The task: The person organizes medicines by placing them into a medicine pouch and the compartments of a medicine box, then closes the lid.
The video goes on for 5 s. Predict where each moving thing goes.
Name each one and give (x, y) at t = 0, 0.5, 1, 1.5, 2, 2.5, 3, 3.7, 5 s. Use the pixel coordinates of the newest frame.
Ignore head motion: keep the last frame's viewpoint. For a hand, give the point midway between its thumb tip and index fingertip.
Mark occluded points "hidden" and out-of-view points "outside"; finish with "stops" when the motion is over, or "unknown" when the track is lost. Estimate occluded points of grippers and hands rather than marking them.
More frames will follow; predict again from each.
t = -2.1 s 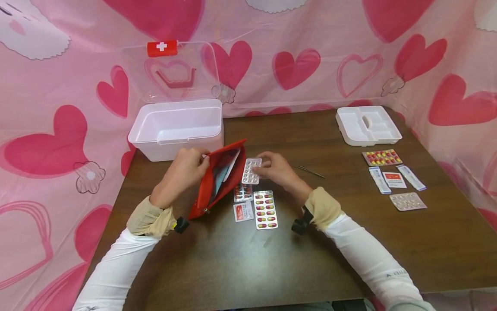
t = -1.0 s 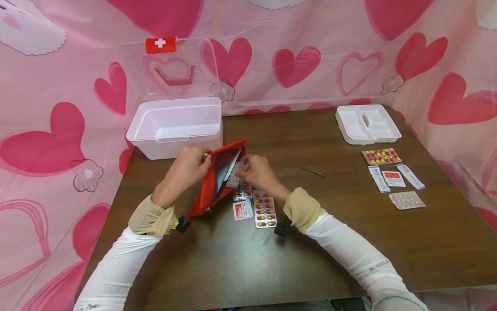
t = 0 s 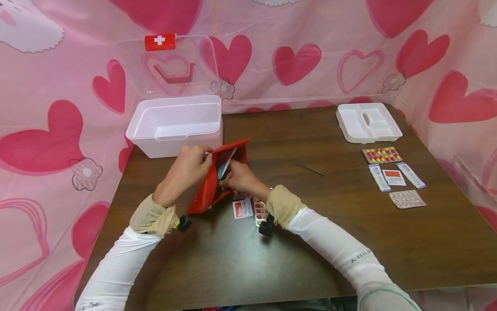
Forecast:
red and yellow capsule blister pack: (261, 211) (261, 211) (261, 211) (264, 207) (267, 205) (266, 199) (264, 192) (258, 183) (229, 166)
right hand: (220, 179) (238, 176) (259, 189) (263, 199) (266, 198) (264, 190) (265, 189) (261, 180) (236, 163)

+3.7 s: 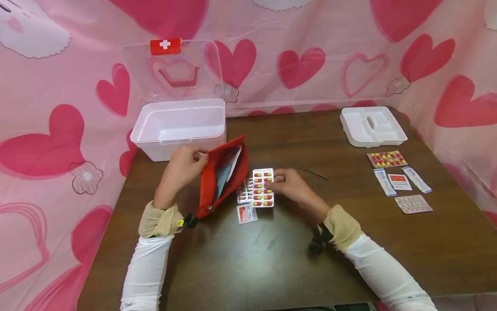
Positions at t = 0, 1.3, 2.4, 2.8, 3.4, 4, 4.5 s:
red and yellow capsule blister pack: (263, 187) (234, 170) (226, 164) (223, 169) (224, 165) stops
right hand: (265, 184) (240, 166) (230, 159) (234, 155) (248, 162) (251, 179) (249, 186)

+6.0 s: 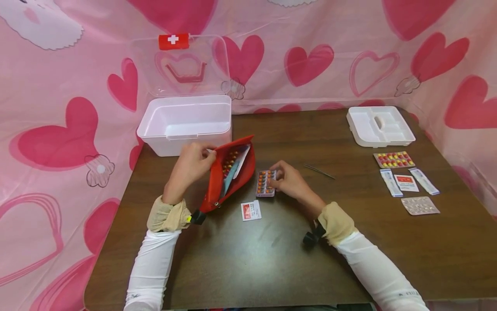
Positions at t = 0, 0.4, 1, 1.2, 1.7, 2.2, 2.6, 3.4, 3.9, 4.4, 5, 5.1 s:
small orange capsule blister pack: (266, 183) (268, 182) (256, 177) (250, 175) (238, 175) (230, 179) (228, 182) hidden hidden hidden hidden hidden
right hand: (269, 177) (271, 176) (260, 170) (255, 169) (243, 166) (230, 171) (226, 173) (225, 174) (237, 173) (254, 191) (250, 208) (249, 209)

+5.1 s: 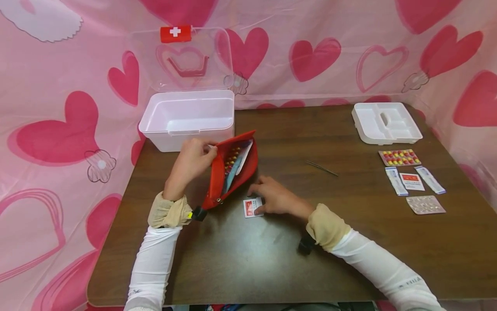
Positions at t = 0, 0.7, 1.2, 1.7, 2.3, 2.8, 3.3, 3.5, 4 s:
red and white wipe packet: (253, 206) (257, 203) (259, 188) (255, 178) (252, 170) (238, 163) (232, 163) stops
right hand: (252, 207) (256, 199) (260, 183) (257, 174) (254, 165) (242, 156) (239, 152) (244, 153) (269, 157)

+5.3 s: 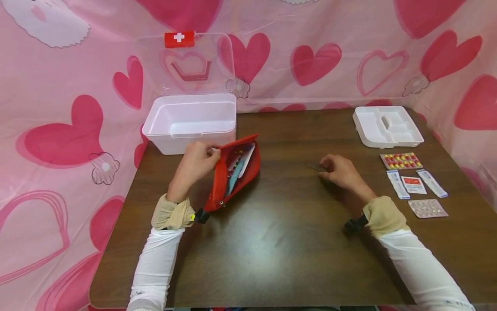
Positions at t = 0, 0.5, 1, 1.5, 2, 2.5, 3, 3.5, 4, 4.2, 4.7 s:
thin metal tweezers: (323, 169) (323, 173) (320, 174) (309, 182) (289, 172) (269, 160) (251, 154) (249, 155) (252, 153) (251, 153) hidden
right hand: (322, 169) (326, 172) (321, 175) (309, 179) (290, 172) (269, 162) (256, 154) (253, 151) (256, 157) (255, 156) (252, 154)

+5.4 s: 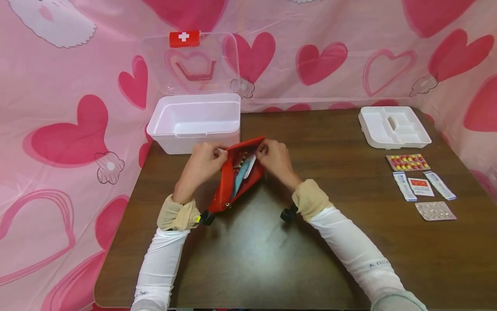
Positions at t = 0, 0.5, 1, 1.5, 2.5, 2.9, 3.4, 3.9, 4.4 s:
red zippered pouch: (238, 174) (238, 173) (236, 171) (232, 168) (228, 159) (225, 159) (223, 160) (219, 164) (217, 166)
red and yellow capsule blister pack: (241, 162) (241, 162) (237, 168) (234, 166) (239, 151) hidden hidden hidden hidden
left hand: (226, 152) (226, 151) (218, 146) (210, 148) (209, 189) (204, 193) (200, 194) (195, 194) (193, 195)
right hand: (258, 152) (264, 160) (245, 198) (216, 208) (211, 195) (207, 193) (206, 192) (214, 184) (221, 172)

